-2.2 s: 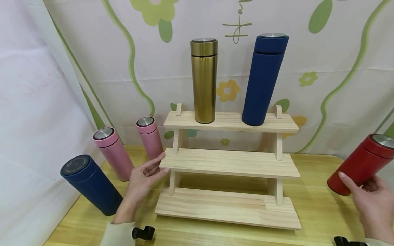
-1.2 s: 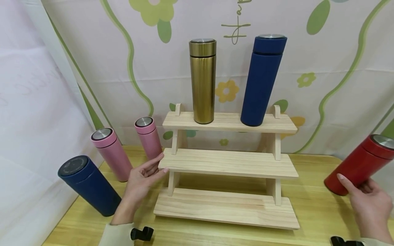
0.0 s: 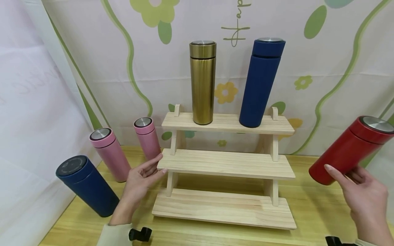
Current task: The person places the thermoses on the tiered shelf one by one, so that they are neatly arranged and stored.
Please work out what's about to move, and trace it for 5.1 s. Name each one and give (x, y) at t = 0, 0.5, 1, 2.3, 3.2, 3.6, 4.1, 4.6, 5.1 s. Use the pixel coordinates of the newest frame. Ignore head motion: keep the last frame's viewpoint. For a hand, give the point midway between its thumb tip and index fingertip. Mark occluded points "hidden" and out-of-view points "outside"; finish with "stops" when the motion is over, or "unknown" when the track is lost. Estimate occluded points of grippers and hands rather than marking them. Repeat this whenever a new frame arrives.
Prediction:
red thermos: (350, 150) (350, 145) (346, 143) (323, 135) (285, 132) (276, 132) (270, 133) (267, 133) (266, 132)
right hand: (342, 164) (337, 162) (330, 162) (310, 154) (279, 146) (272, 145) (265, 146) stops

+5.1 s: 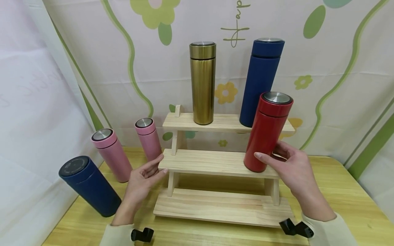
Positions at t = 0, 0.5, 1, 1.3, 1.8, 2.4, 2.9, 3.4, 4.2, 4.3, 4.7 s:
right hand: (263, 145) (266, 144) (269, 151) (275, 157) (289, 163) (290, 172) stops

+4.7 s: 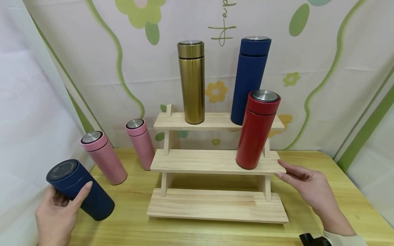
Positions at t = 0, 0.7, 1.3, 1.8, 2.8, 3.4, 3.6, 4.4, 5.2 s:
navy thermos with black top: (81, 191) (81, 190) (81, 190) (81, 190) (89, 184) (100, 174) (106, 168) (119, 160) (127, 153)
left hand: (75, 179) (84, 195) (85, 197) (84, 198) (92, 189) (105, 179) (113, 176) (126, 167) (134, 161)

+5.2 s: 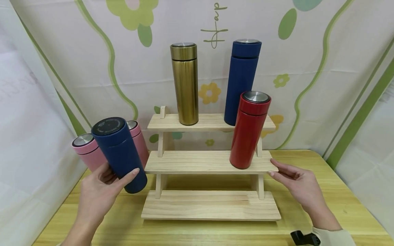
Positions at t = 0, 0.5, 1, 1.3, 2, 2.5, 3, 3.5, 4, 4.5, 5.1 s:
navy thermos with black top: (121, 155) (119, 152) (119, 148) (116, 144) (135, 137) (149, 133) (162, 129) (170, 128) (173, 126) (176, 128) (177, 128)
left hand: (128, 163) (127, 160) (126, 157) (125, 154) (142, 146) (155, 142) (169, 139) (176, 137) (179, 136) stops

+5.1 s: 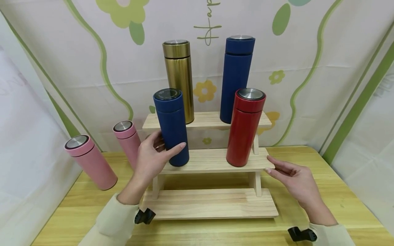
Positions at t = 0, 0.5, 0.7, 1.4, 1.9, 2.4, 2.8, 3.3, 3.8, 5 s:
left hand: (175, 136) (163, 146) (156, 151) (122, 163) (88, 166) (83, 169) (88, 166) (92, 165) stops

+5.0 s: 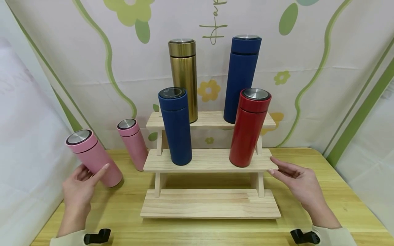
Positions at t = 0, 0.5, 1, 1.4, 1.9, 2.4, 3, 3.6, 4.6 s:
large pink thermos: (95, 159) (104, 156) (113, 160) (119, 161) (128, 167) (134, 170) (146, 174) (157, 175) (196, 172)
left hand: (95, 164) (105, 164) (115, 165) (121, 169) (129, 175) (134, 178) (146, 180) (158, 183) (196, 180)

